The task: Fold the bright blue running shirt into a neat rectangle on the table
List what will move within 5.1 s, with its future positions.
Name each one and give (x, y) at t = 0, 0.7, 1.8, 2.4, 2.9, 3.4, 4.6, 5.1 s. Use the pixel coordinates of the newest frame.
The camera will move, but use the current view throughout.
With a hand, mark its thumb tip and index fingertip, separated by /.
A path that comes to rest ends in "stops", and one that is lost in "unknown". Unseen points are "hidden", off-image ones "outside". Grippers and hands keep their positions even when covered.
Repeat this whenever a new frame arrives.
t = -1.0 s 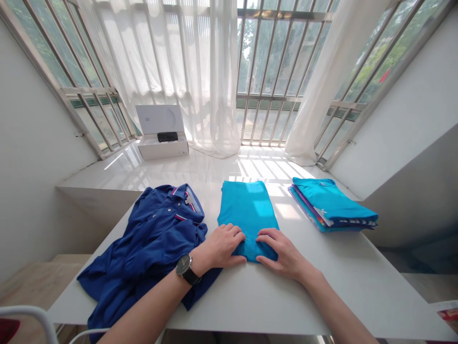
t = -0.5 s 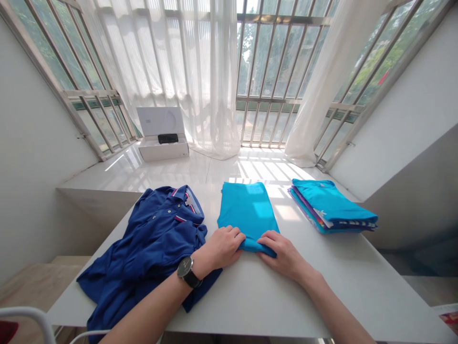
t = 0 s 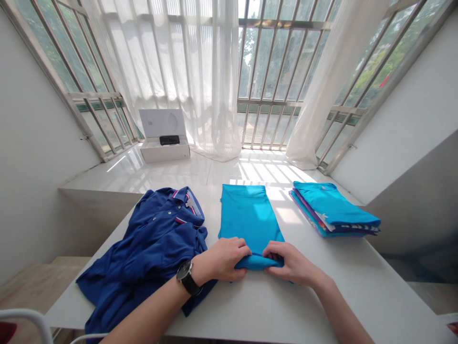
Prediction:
bright blue running shirt: (249, 224) (249, 226) (252, 210) (252, 208) (256, 235) (257, 230) (251, 226) (253, 222)
left hand: (243, 270)/(249, 260) (219, 228)/(227, 229) (240, 240)/(244, 228) (243, 225)/(241, 222) (237, 219)/(235, 212) (242, 232)/(241, 227) (242, 271)/(244, 255) (241, 240)/(244, 241)
right hand: (271, 269)/(267, 265) (254, 232)/(252, 233) (277, 216)/(282, 219) (284, 217)/(285, 224) (252, 263)/(255, 273) (248, 248)/(244, 256) (256, 234)/(251, 237) (265, 241)/(255, 233)

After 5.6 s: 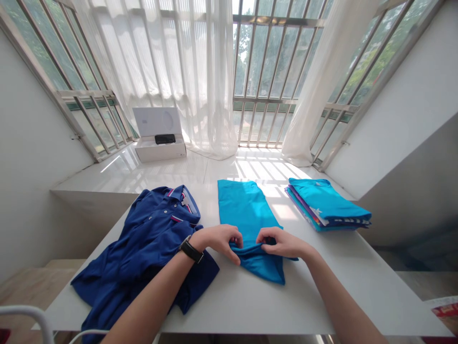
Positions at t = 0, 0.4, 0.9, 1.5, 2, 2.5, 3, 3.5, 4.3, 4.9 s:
bright blue running shirt: (249, 222) (248, 221) (248, 223) (248, 222) (247, 217) (247, 215) stops
left hand: (242, 266)/(240, 250) (246, 238)/(249, 238) (257, 287)/(257, 260) (246, 263)/(248, 257) (250, 243)/(244, 246) (249, 244)/(241, 251) (255, 254)/(252, 241) (254, 238)/(246, 249) (248, 242)/(251, 244) (248, 244)/(256, 247)
right hand: (263, 248)/(258, 248) (262, 243)/(257, 238) (270, 241)/(266, 244) (269, 240)/(261, 245) (260, 253)/(258, 241) (261, 252)/(257, 241) (258, 250)/(255, 241) (258, 243)/(255, 241) (261, 240)/(259, 240) (268, 232)/(265, 234)

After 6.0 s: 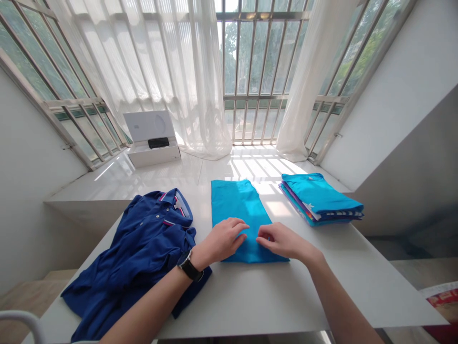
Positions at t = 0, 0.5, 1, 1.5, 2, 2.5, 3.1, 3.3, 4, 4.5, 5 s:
bright blue running shirt: (243, 218) (241, 218) (244, 237) (251, 264) (249, 248) (243, 223) (240, 220) stops
left hand: (246, 240)/(250, 233) (251, 264)/(243, 225) (254, 303)/(246, 249) (230, 335)/(244, 301) (233, 270)/(227, 270) (228, 244)/(223, 232) (224, 232)/(222, 232) (218, 231)/(221, 233) (222, 231)/(218, 233) (217, 227)/(216, 230) (223, 232)/(223, 231)
right hand: (257, 240)/(261, 245) (239, 238)/(240, 220) (249, 273)/(250, 246) (286, 332)/(264, 299) (271, 273)/(274, 277) (256, 232)/(264, 234) (250, 224)/(252, 223) (243, 230)/(245, 230) (243, 230)/(249, 232) stops

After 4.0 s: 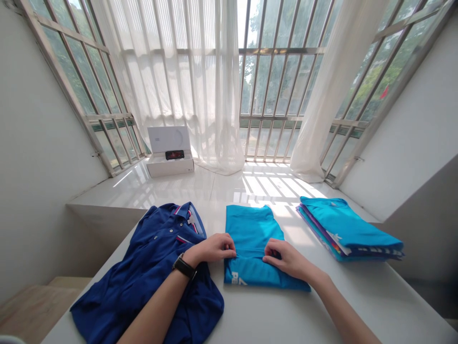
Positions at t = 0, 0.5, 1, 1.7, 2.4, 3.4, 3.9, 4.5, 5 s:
left hand: (238, 255)/(234, 257) (232, 250)/(231, 254) (240, 257)/(239, 255) (241, 254)/(236, 256) (241, 254)/(236, 256) (238, 251)/(233, 255) (244, 249)/(242, 248) (244, 252)/(236, 254) (244, 251)/(239, 252)
right hand: (262, 257)/(268, 260) (262, 257)/(269, 260) (262, 256)/(269, 260) (263, 256)/(269, 260) (278, 239)/(286, 250) (271, 253)/(278, 257) (286, 232)/(291, 241) (262, 256)/(270, 257) (262, 252)/(270, 258)

